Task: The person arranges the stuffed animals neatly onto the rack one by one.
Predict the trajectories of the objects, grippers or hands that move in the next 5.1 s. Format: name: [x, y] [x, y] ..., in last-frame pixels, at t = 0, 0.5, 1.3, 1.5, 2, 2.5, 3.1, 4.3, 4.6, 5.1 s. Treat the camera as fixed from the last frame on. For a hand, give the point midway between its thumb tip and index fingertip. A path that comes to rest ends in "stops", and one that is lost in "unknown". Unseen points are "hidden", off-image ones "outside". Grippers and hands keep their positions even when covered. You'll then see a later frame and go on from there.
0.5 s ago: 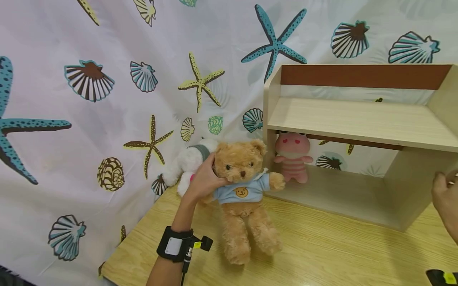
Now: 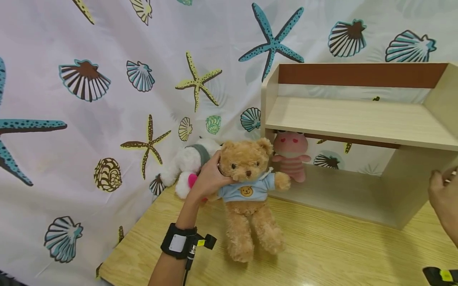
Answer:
brown teddy bear in blue shirt: [247, 195] [256, 195] [274, 195] [278, 195] [286, 196] [292, 196] [301, 196] [321, 198] [327, 199] [335, 198]
left hand: [237, 164] [246, 162] [263, 161] [266, 161] [274, 161] [281, 161] [290, 159] [312, 161] [318, 162] [326, 162]
right hand: [440, 158] [438, 163] [438, 169] [437, 170] [437, 171] [439, 173] [438, 176] stops

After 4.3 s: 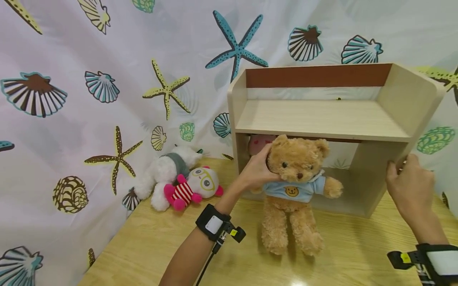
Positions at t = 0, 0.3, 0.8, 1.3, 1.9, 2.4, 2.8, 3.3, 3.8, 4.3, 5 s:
brown teddy bear in blue shirt: [292, 195] [297, 195] [304, 193] [311, 193] [317, 192] [321, 191] [324, 190] [324, 187] [326, 186] [328, 184] [330, 180]
left hand: [282, 160] [287, 160] [294, 159] [299, 158] [305, 157] [310, 157] [311, 157] [312, 156] [315, 155] [318, 152] [319, 147]

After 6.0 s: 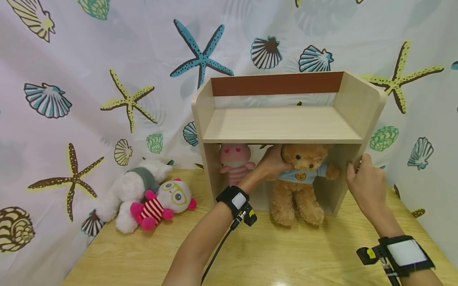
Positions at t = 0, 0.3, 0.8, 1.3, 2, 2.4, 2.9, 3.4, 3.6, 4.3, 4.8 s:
brown teddy bear in blue shirt: [300, 180] [302, 178] [303, 176] [302, 174] [302, 173] [303, 172] [302, 170] stops
left hand: [289, 151] [291, 149] [294, 147] [294, 146] [295, 146] [295, 146] [295, 147] [296, 146] stops

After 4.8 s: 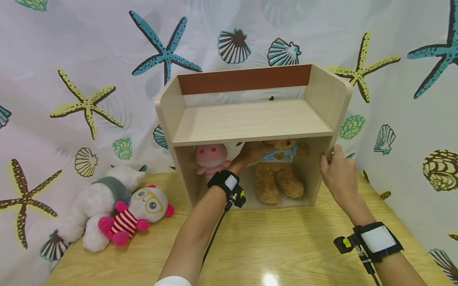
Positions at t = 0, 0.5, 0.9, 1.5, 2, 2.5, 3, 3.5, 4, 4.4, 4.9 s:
left hand: [273, 139] [274, 138] [276, 139] [274, 140] [268, 140] [264, 141] [256, 142] [252, 146] [248, 150] [242, 153] [233, 159]

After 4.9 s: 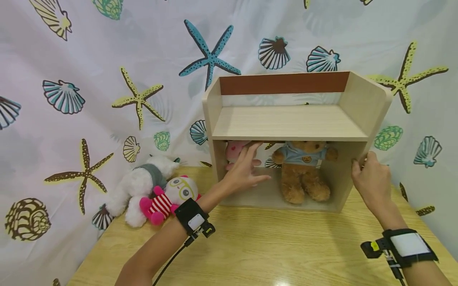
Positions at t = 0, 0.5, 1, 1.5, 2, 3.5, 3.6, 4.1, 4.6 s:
left hand: [265, 159] [256, 163] [247, 164] [240, 166] [235, 169] [216, 177] [213, 178] [201, 177] [193, 178]

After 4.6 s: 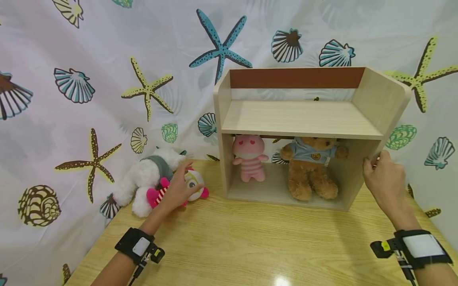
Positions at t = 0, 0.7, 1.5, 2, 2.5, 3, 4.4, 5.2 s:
pink and white panda plush with yellow glasses: [180, 188] [180, 188] [178, 191] [178, 192] [181, 196] [184, 190] [188, 178] [194, 171]
left hand: [201, 172] [188, 175] [181, 185] [180, 193] [183, 191] [188, 187] [189, 179] [191, 172]

